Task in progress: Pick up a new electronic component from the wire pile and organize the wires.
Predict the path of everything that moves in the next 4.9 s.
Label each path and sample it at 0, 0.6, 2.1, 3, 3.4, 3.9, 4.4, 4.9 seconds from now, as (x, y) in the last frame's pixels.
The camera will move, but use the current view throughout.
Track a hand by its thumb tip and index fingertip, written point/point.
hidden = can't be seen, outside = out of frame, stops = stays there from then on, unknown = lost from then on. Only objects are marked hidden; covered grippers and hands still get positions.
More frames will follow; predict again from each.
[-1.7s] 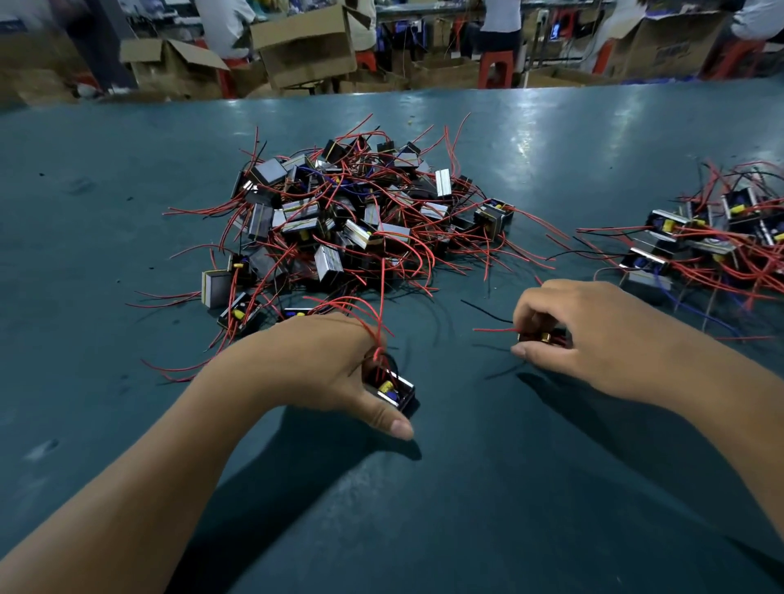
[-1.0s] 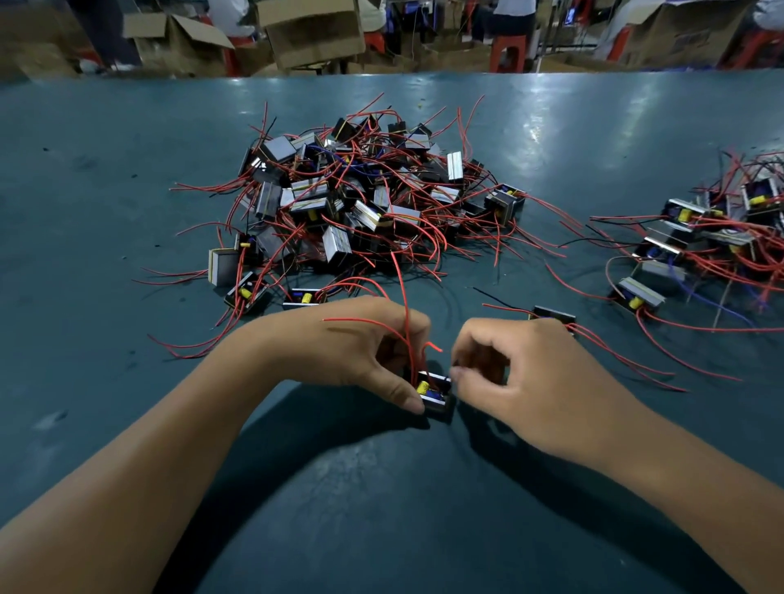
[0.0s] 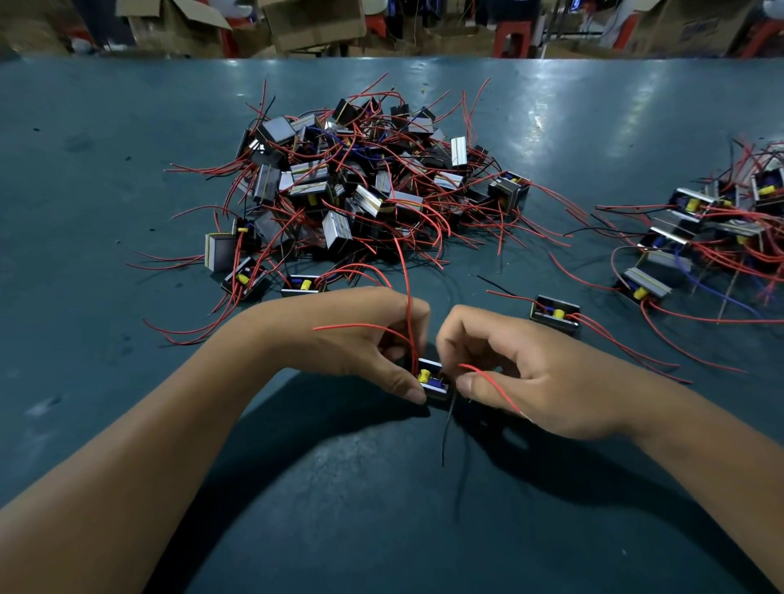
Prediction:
black electronic module with red and black wires: (432, 380) (409, 362) (389, 355) (389, 354) (400, 355) (422, 337) (391, 351) (391, 351)
black electronic module with red and black wires: (556, 315) (556, 315) (556, 315) (562, 319) (533, 343) (538, 360) stops
left hand: (432, 397)/(414, 356) (404, 381)/(382, 343) (433, 312)/(418, 321) (417, 298)/(410, 306) (462, 322)/(458, 291) (460, 351)/(459, 358) (415, 254)/(427, 259) (414, 333)/(439, 320)
right hand: (452, 382)/(450, 377) (473, 328)/(476, 334) (541, 266)/(543, 261) (534, 287)/(532, 293) (522, 311)/(516, 313) (554, 376)/(540, 372) (553, 392)/(529, 387) (518, 394)/(498, 377)

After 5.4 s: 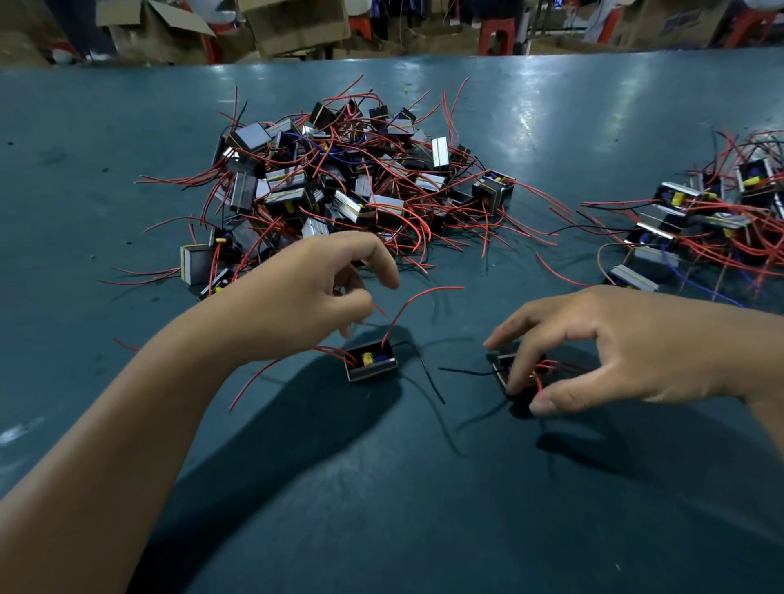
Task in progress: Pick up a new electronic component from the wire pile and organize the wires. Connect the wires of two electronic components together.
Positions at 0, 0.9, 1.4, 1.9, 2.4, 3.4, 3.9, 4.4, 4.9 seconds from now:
black electronic module with red and black wires: (371, 361) (376, 374) (384, 378) (385, 380) (390, 377) (390, 384) (393, 397) stops
black electronic module with red and black wires: (514, 371) hidden hidden hidden (546, 359) (546, 359) (551, 337) (558, 311) (542, 331)
left hand: (364, 296)/(397, 290) (384, 330)/(384, 336) (394, 336)/(390, 342) (390, 347)/(394, 350) (394, 313)/(381, 321) (406, 323)/(405, 334) (415, 339)/(420, 345) (486, 353)/(482, 328) (472, 298)/(461, 311)
right hand: (535, 419)/(508, 397) (428, 397)/(429, 368) (411, 413)/(426, 412) (440, 375)/(449, 384) (457, 368)/(449, 364) (534, 325)/(511, 321) (535, 339)/(536, 335) (548, 284)/(525, 297) (541, 314)/(509, 324)

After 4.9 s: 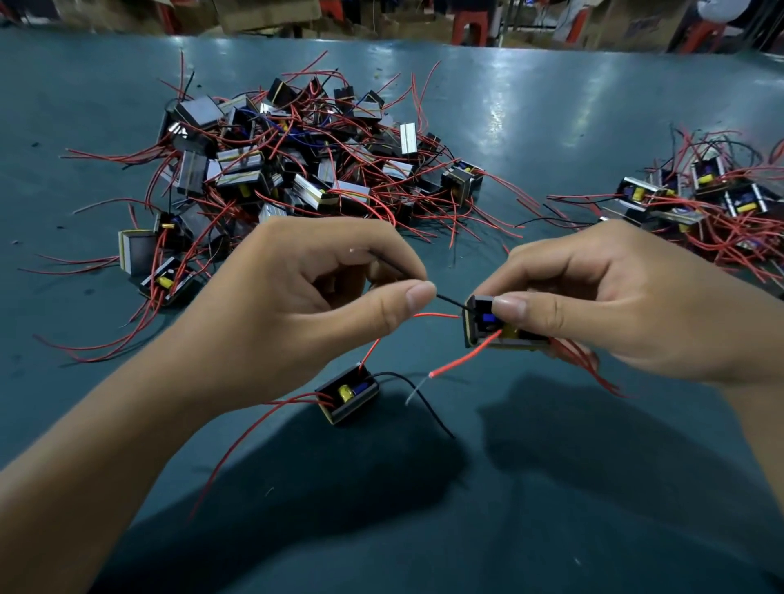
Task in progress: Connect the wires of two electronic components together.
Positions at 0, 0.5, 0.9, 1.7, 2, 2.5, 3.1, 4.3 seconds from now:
black electronic module with red and black wires: (502, 322) (503, 320) (513, 309) (525, 298) (529, 301) (532, 337) (511, 352) (508, 348)
left hand: (430, 287)/(419, 302) (423, 280)/(417, 296) (419, 280)/(413, 297) (374, 229)/(373, 259) (370, 230)/(370, 257) (380, 245)/(373, 275) (411, 357)/(415, 338) (477, 385)/(452, 381)
right hand: (501, 305)/(470, 315) (514, 319)/(472, 307) (520, 310)/(486, 304) (522, 321)/(496, 286) (530, 301)/(501, 271) (523, 327)/(502, 319) (492, 311)/(485, 308) (459, 300)/(469, 311)

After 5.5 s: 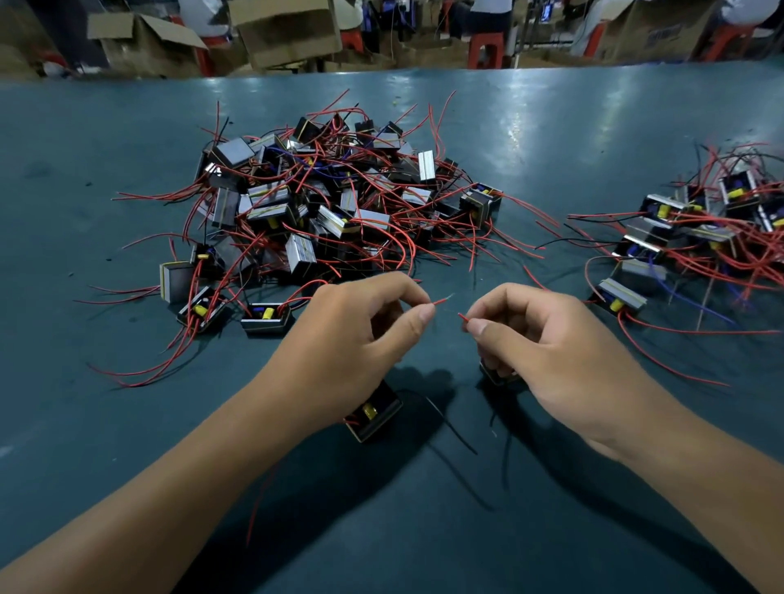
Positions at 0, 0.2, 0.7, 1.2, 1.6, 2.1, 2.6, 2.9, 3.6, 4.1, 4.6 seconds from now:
black electronic module with red and black wires: (372, 412) (376, 413) (383, 418) (391, 423) (386, 417) (387, 417) (386, 421) stops
black electronic module with red and black wires: (500, 372) (496, 375) (484, 384) (483, 381) (481, 379) (481, 377) (481, 376) (480, 375) hidden hidden (481, 378)
left hand: (430, 308)/(429, 324) (435, 310)/(432, 329) (443, 322)/(433, 348) (448, 321)/(438, 349) (441, 304)/(433, 324) (456, 332)/(435, 354) (435, 328)/(427, 343) (441, 332)/(435, 346) (451, 319)/(438, 330) (436, 317)/(426, 348) (433, 321)/(439, 314)
right hand: (466, 322)/(463, 332) (467, 319)/(467, 330) (454, 321)/(450, 329) (452, 319)/(452, 327) (442, 328)/(447, 339) (434, 333)/(448, 344) (447, 323)/(450, 328) (445, 323)/(449, 326) (439, 336)/(443, 340) (440, 340)/(446, 350) (446, 341)/(449, 346)

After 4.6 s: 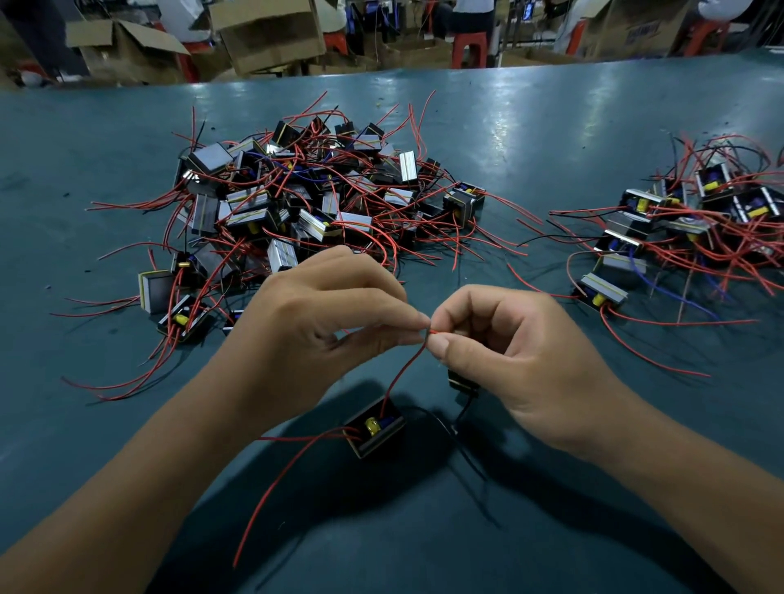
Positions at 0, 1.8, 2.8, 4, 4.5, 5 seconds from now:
black electronic module with red and black wires: (375, 427) (375, 427) (376, 429) (391, 415) (391, 415) (372, 422)
black electronic module with red and black wires: (463, 380) (464, 393) (475, 381) (493, 385) (483, 379) (480, 369)
left hand: (414, 323)/(420, 316) (400, 307)/(407, 318) (438, 339)/(429, 345) (444, 457)/(454, 417) (449, 423)/(452, 396) (417, 324)/(411, 336)
right hand: (427, 343)/(430, 348) (414, 349)/(427, 359) (428, 327)/(434, 339) (473, 429)/(445, 403) (462, 367)/(464, 369) (450, 324)/(451, 333)

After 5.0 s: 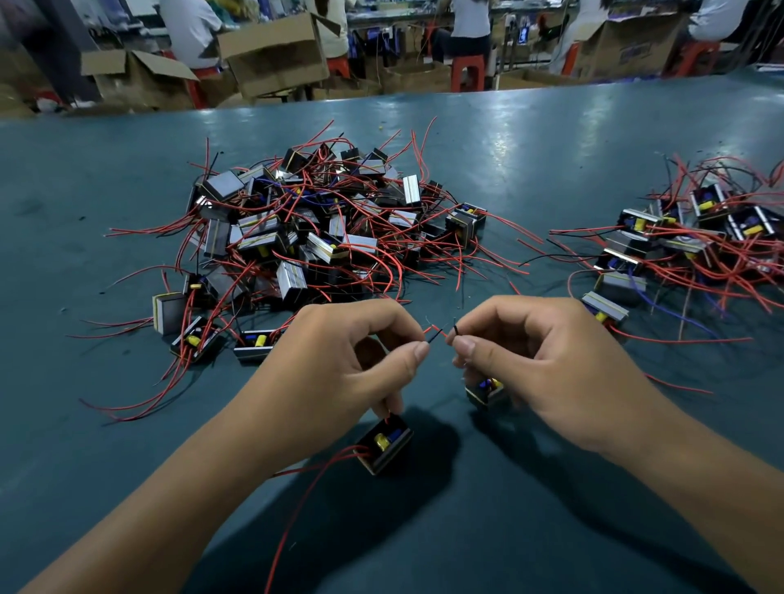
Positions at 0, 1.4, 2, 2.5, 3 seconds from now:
black electronic module with red and black wires: (486, 389) (470, 391) (478, 393) hidden hidden
left hand: (425, 346)/(419, 358) (431, 350)/(422, 366) (423, 354)/(426, 359) (442, 339)/(432, 352) (440, 343)/(434, 355)
right hand: (456, 345)/(457, 354) (442, 340)/(442, 351) (439, 341)/(439, 353) (437, 358)/(437, 368) (437, 358)/(444, 371)

